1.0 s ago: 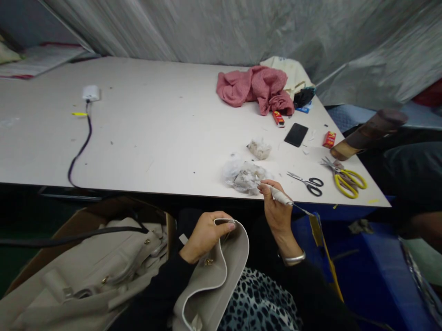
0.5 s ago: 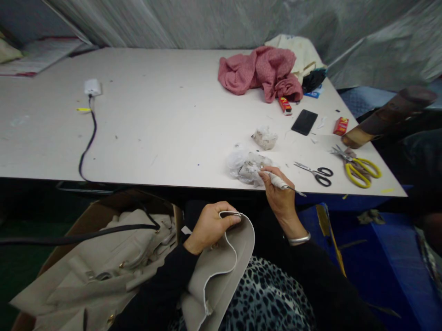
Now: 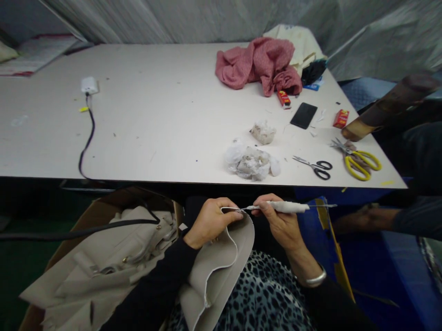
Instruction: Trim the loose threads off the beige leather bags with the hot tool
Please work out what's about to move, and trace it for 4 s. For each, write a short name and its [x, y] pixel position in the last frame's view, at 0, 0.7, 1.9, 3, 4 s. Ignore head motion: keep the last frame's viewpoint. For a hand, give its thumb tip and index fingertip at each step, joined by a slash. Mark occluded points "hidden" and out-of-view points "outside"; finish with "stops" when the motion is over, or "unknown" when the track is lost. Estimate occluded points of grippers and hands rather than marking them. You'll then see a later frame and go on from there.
white-handled hot tool: [283, 207] [278, 208] [277, 173] [261, 199] [268, 223]
beige leather bag: [218, 268] [219, 270] [206, 264] [209, 269] [198, 253]
left hand: [243, 215]/[240, 215] [245, 223]/[241, 223] [224, 209]/[223, 208] [229, 212]/[226, 210] [206, 198]/[203, 196]
right hand: [260, 200]/[256, 206] [255, 204]/[252, 215] [260, 166]/[258, 166] [239, 200]/[237, 206] [252, 207]/[251, 208]

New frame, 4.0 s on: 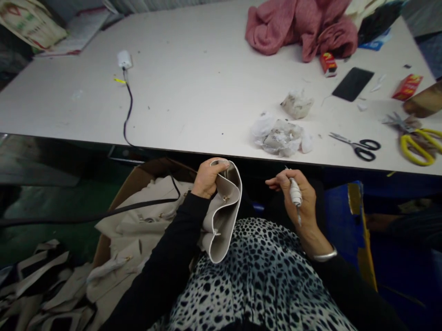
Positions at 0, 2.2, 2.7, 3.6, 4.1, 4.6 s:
white-handled hot tool: [295, 191] hidden hidden [271, 205] [263, 200] [275, 211]
beige leather bag: hidden hidden [161, 268] [152, 217] [207, 210] [217, 233]
left hand: [232, 165]/[228, 164] [189, 220]/[186, 220] [180, 253]/[180, 253] [190, 228]/[193, 226] [239, 235]/[250, 238] [219, 230]/[230, 220]

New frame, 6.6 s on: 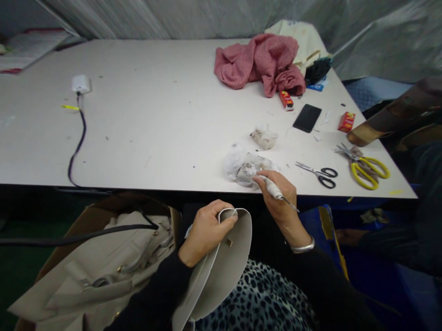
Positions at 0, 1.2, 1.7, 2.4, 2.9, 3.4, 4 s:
white-handled hot tool: [274, 189] [279, 207] [279, 218] [281, 188] [283, 193] [276, 203] [271, 202]
beige leather bag: [215, 267] [219, 278] [219, 274] [197, 271] [206, 269] [211, 273] [215, 270]
left hand: [234, 217]/[236, 217] [240, 224]/[240, 228] [238, 220]/[237, 225] [214, 200]/[210, 202] [228, 205]/[222, 208] [234, 208]/[229, 210] [238, 209]/[231, 211]
right hand: [255, 179]/[256, 176] [256, 208]/[251, 214] [256, 210]/[249, 214] [264, 178]/[261, 177] [259, 182]/[257, 181] [252, 199]/[247, 206] [247, 200]/[243, 204]

